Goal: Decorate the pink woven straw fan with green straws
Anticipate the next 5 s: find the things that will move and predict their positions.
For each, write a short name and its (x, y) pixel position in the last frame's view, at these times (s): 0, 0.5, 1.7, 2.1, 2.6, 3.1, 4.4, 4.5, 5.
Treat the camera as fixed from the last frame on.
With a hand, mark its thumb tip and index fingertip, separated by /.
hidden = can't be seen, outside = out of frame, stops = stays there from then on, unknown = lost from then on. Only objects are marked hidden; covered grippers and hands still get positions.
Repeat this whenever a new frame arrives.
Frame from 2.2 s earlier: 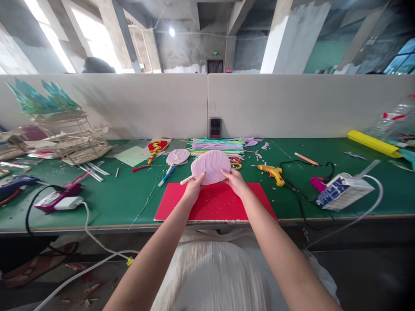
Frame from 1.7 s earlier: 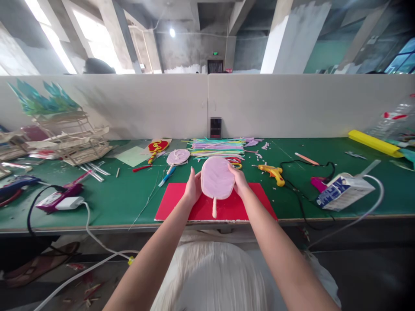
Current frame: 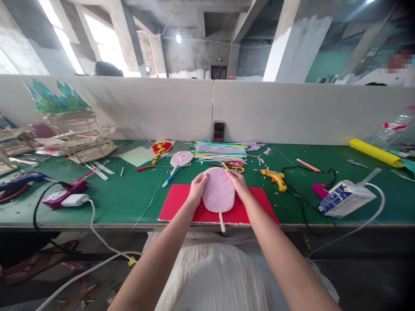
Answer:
light green fuzzy straw: hidden hidden hidden hidden hidden (232, 149) (216, 162) (215, 159) (192, 171)
pale yellow fuzzy straw: hidden hidden hidden hidden hidden (238, 152) (243, 162) (245, 164) (249, 169)
left hand: (209, 176)/(210, 173) (213, 177)/(212, 178) (202, 182)/(202, 179) (202, 183)/(203, 180) (202, 182)/(203, 180) (207, 177)/(209, 174) (226, 197)/(229, 199) (227, 198)/(231, 199) (221, 191)/(222, 187)
right hand: (227, 171)/(224, 173) (232, 168)/(230, 170) (228, 167)/(228, 169) (226, 156)/(222, 155) (230, 149)/(228, 149) (230, 154)/(233, 156) (221, 174)/(221, 174) (221, 175)/(221, 173) (228, 168)/(228, 168)

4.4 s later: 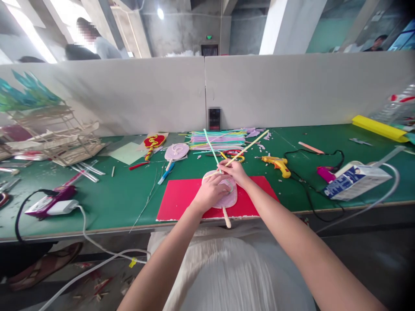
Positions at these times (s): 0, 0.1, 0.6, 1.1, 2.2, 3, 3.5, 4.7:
pink woven fan with wooden handle: (220, 189) (220, 189) (220, 189) (220, 189) (220, 189) (252, 181) hidden (219, 191)
light green fuzzy straw: (213, 153) (211, 150) (187, 165) (184, 178) (184, 177) (199, 179) (214, 177) (175, 178)
pale yellow fuzzy straw: (243, 151) (245, 153) (250, 158) (257, 159) (235, 172) (275, 174) hidden (229, 167)
left hand: (227, 191)/(231, 192) (228, 191)/(232, 192) (221, 185)/(222, 180) (218, 184)/(218, 181) (219, 185)/(217, 182) (230, 174)/(227, 172) (254, 185)/(253, 178) (212, 185)/(212, 184)
right hand: (219, 166)/(219, 166) (220, 168)/(219, 165) (227, 159)/(227, 158) (233, 155)/(234, 156) (222, 164)/(219, 168) (245, 152)/(245, 164) unknown

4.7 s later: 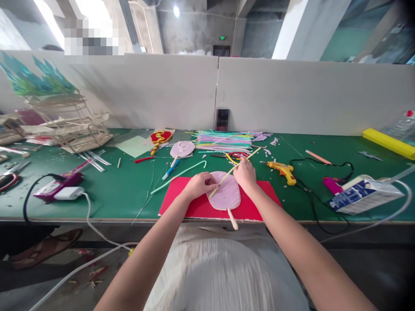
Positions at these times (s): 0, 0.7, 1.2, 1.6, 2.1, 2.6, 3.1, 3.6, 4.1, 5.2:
pale yellow fuzzy straw: (233, 168) (229, 150) (215, 151) stops
teal fuzzy straw: hidden hidden hidden hidden (242, 117) (236, 159) (222, 175) (218, 181) (226, 166) hidden
left hand: (216, 185)/(216, 184) (210, 173)/(211, 178) (208, 173)/(208, 179) (208, 173)/(208, 179) (204, 170)/(206, 175) (212, 183)/(216, 181) (211, 180)/(213, 181) (214, 182)/(214, 182) (210, 176)/(211, 179) (207, 173)/(209, 178)
right hand: (238, 167)/(239, 159) (242, 144)/(243, 147) (229, 151)/(227, 150) (230, 149)/(228, 149) (239, 130)/(240, 130) (233, 164)/(235, 163) (231, 171)/(227, 172) (230, 175)/(226, 176) (233, 162)/(229, 163) (235, 147)/(236, 144)

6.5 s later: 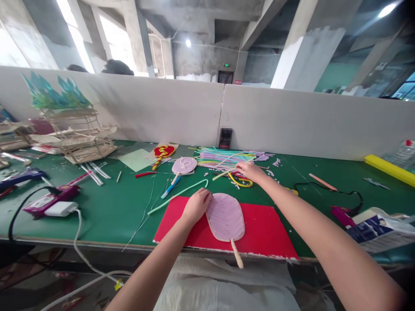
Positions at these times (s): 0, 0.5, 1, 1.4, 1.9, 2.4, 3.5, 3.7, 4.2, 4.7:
pale yellow fuzzy straw: (233, 169) (241, 181) (239, 193) (238, 186) (224, 202) (224, 181) hidden hidden hidden hidden
bunch of pastel fuzzy straws: (225, 159) (225, 159) (225, 159) (225, 159) (225, 159) (225, 159) (217, 152) (223, 153) (225, 156) (225, 157)
left hand: (211, 194)/(213, 198) (210, 194)/(210, 194) (211, 199)/(213, 197) (212, 197)/(213, 196) (216, 181)/(215, 170) (216, 174)/(217, 171) (202, 152)/(204, 150) (205, 156)/(207, 154) (218, 161)/(220, 153) (222, 164)/(223, 156)
right hand: (238, 168)/(235, 168) (240, 191)/(236, 193) (245, 199)/(238, 202) (239, 199)/(235, 198) (229, 210)/(234, 209) (233, 179)/(229, 181) (228, 156)/(226, 151) (230, 150)/(228, 146) (230, 152)/(229, 152) (230, 153)/(228, 153)

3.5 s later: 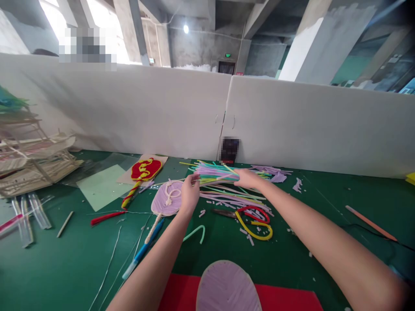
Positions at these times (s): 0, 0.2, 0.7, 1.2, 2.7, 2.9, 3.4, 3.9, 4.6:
bunch of pastel fuzzy straws: (219, 175) (227, 174) (230, 181) (230, 182) (230, 184) (230, 184) (230, 184) (229, 182) (227, 181)
left hand: (197, 182)/(200, 177) (201, 188)/(205, 182) (221, 198)/(224, 184) (227, 202)/(229, 187) (224, 202)/(227, 195) (224, 202)/(226, 198) (225, 202)/(227, 193) (225, 202)/(228, 190) (223, 201)/(225, 199)
right hand: (235, 184)/(231, 174) (238, 175)/(234, 167) (238, 177)/(236, 175) (238, 179)/(235, 178) (235, 179)/(230, 173) (235, 180)/(229, 174) (234, 184)/(230, 176) (232, 179)/(227, 177) (235, 183)/(235, 184)

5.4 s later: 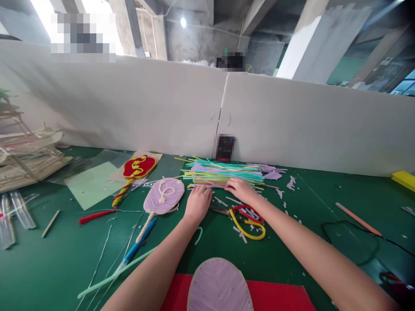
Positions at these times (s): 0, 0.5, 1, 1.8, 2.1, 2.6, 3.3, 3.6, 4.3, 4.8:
light green fuzzy straw: (134, 263) (134, 263) (134, 263) (134, 263) (134, 263) (134, 263) (149, 269) (157, 272) (206, 283) (206, 277)
pale pink fuzzy straw: (240, 185) (277, 186) (288, 248) (207, 266) (212, 269) (240, 269) (283, 253) stops
left hand: (211, 192)/(212, 193) (216, 188)/(221, 188) (222, 280)/(219, 267) outside/(214, 304) (204, 294)/(208, 287) (192, 284)/(197, 265) (168, 267)/(168, 264) (175, 268)/(177, 267) (185, 293)/(188, 274) (195, 279)/(198, 276)
right hand: (226, 188)/(227, 190) (272, 194)/(266, 197) (290, 278)/(274, 264) (228, 294)/(223, 287) (228, 292)/(222, 286) (245, 274)/(244, 271) (243, 266)/(242, 260) (244, 284)/(238, 272) (262, 294)/(250, 280) (254, 298)/(245, 280)

